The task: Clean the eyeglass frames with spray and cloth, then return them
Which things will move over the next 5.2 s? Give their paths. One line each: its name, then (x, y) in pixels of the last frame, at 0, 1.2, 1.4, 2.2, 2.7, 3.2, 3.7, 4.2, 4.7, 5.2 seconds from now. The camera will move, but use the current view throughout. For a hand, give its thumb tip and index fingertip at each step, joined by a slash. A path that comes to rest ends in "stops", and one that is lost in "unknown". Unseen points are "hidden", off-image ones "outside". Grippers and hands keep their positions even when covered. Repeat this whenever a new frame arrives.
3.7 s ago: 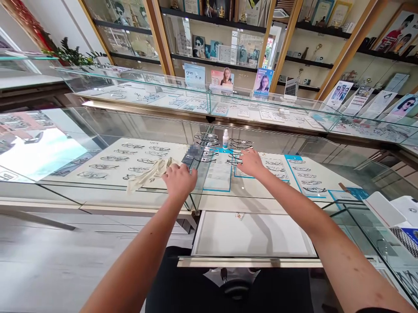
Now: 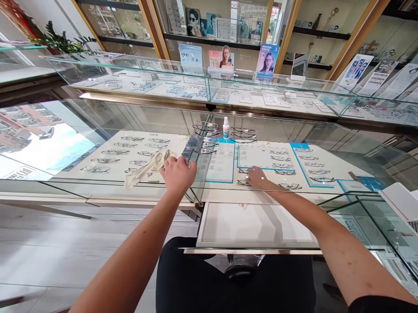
second bunch of dark eyeglass frames: (244, 136) (244, 136) (244, 136) (239, 134) (241, 150) (242, 214) (248, 166) (246, 159) stops
right hand: (247, 177)/(247, 175) (252, 184)/(249, 185) (240, 218)/(239, 218) (242, 139)/(242, 140) (249, 151)/(243, 151) (250, 214)/(244, 211) (254, 168)/(251, 163) (252, 161)/(249, 156) stops

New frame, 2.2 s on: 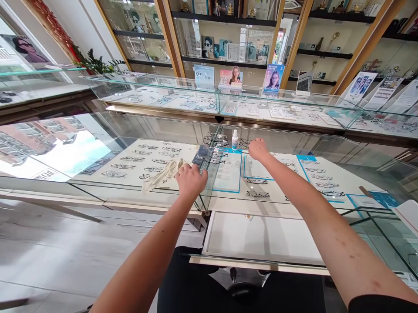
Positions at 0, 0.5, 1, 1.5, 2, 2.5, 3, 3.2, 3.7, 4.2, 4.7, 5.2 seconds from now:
second bunch of dark eyeglass frames: (247, 145) (250, 161) (249, 225) (254, 177) (253, 170) stops
right hand: (249, 150)/(250, 151) (257, 162)/(250, 162) (257, 225)/(250, 221) (260, 179)/(257, 174) (258, 172)/(256, 166) (257, 173)/(256, 168) (255, 172)/(254, 168) (256, 172)/(255, 168) (255, 171)/(255, 169) (253, 168)/(255, 170) (221, 250)/(237, 249) (255, 148)/(257, 151)

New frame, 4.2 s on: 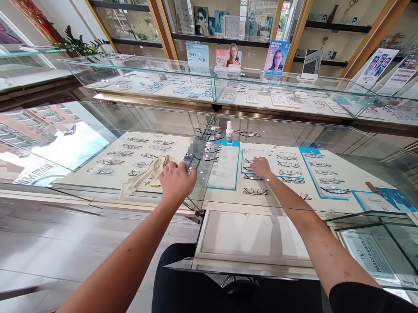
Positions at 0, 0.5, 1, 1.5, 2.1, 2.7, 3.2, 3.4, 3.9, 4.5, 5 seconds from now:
thin-rimmed eyeglass frame: (248, 134) (248, 134) (248, 134) (245, 133) (236, 172) (251, 178) (252, 154) (250, 153) (252, 152) stops
left hand: (191, 169)/(189, 173) (192, 168)/(189, 172) (192, 168)/(190, 171) (192, 168)/(190, 170) (190, 172)/(192, 173) (195, 165)/(191, 178) (194, 167)/(190, 182) (193, 167)/(189, 183) (194, 166)/(190, 182) (194, 167)/(193, 176) (183, 168)/(168, 164)
right hand: (252, 164)/(254, 165) (213, 261)/(230, 257) (253, 143)/(255, 146) (249, 138)/(247, 140) (250, 197)/(239, 183) (251, 187)/(251, 178) (253, 158)/(254, 157) (252, 156)/(253, 156) (251, 157)/(252, 162) (217, 250)/(229, 253) (210, 162)/(212, 163)

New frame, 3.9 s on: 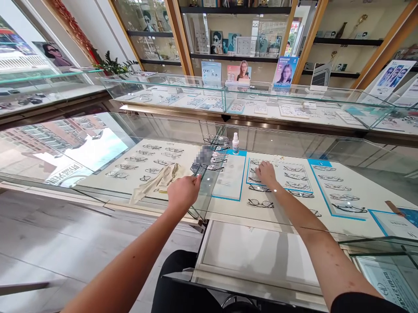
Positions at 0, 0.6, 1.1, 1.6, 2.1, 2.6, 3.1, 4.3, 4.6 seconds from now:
third bunch of dark eyeglass frames: (214, 163) (214, 163) (214, 163) (211, 152) (202, 210) (225, 225) (223, 189) stops
pale yellow cleaning cloth: (155, 183) (155, 183) (151, 185) (140, 171) hidden hidden hidden hidden hidden
left hand: (200, 175)/(195, 191) (200, 176)/(199, 185) (189, 176)/(176, 171) (169, 161)/(168, 160) (175, 181)/(177, 177) (187, 167)/(171, 163) (192, 167)/(176, 161) (191, 167)/(177, 161) unknown
right hand: (256, 168)/(258, 172) (216, 266)/(229, 271) (215, 172)/(217, 173) (212, 164)/(212, 164) (211, 209)/(209, 214) (237, 224)/(236, 229) (223, 195)/(224, 188) (228, 189)/(228, 189) (228, 188)/(228, 191)

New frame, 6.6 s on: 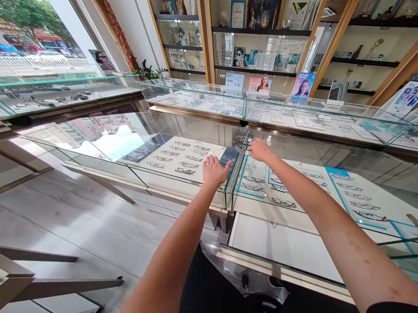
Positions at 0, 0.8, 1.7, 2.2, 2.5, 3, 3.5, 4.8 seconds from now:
fourth bunch of dark eyeglass frames: (246, 145) (247, 162) (258, 169) (253, 166) stops
right hand: (250, 151)/(251, 153) (253, 163)/(248, 167) (263, 172)/(260, 171) (257, 170)/(256, 168) (254, 170)/(253, 171) (255, 170)/(254, 173) (255, 169)/(254, 172) (255, 169)/(253, 170)

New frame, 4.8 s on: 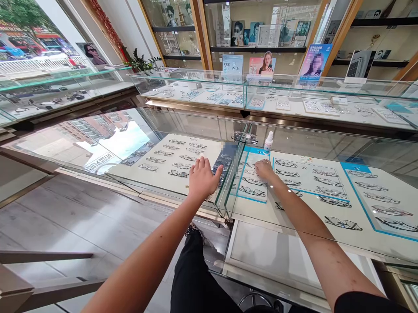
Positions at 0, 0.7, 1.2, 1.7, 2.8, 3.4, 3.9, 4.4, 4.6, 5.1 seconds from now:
dark oval eyeglass frame: (245, 136) (245, 136) (245, 136) (245, 136) (245, 136) (245, 136) (245, 136) (242, 134) (240, 133) (245, 252)
right hand: (257, 168)/(255, 169) (255, 180)/(255, 182) (257, 174)/(255, 175) unknown

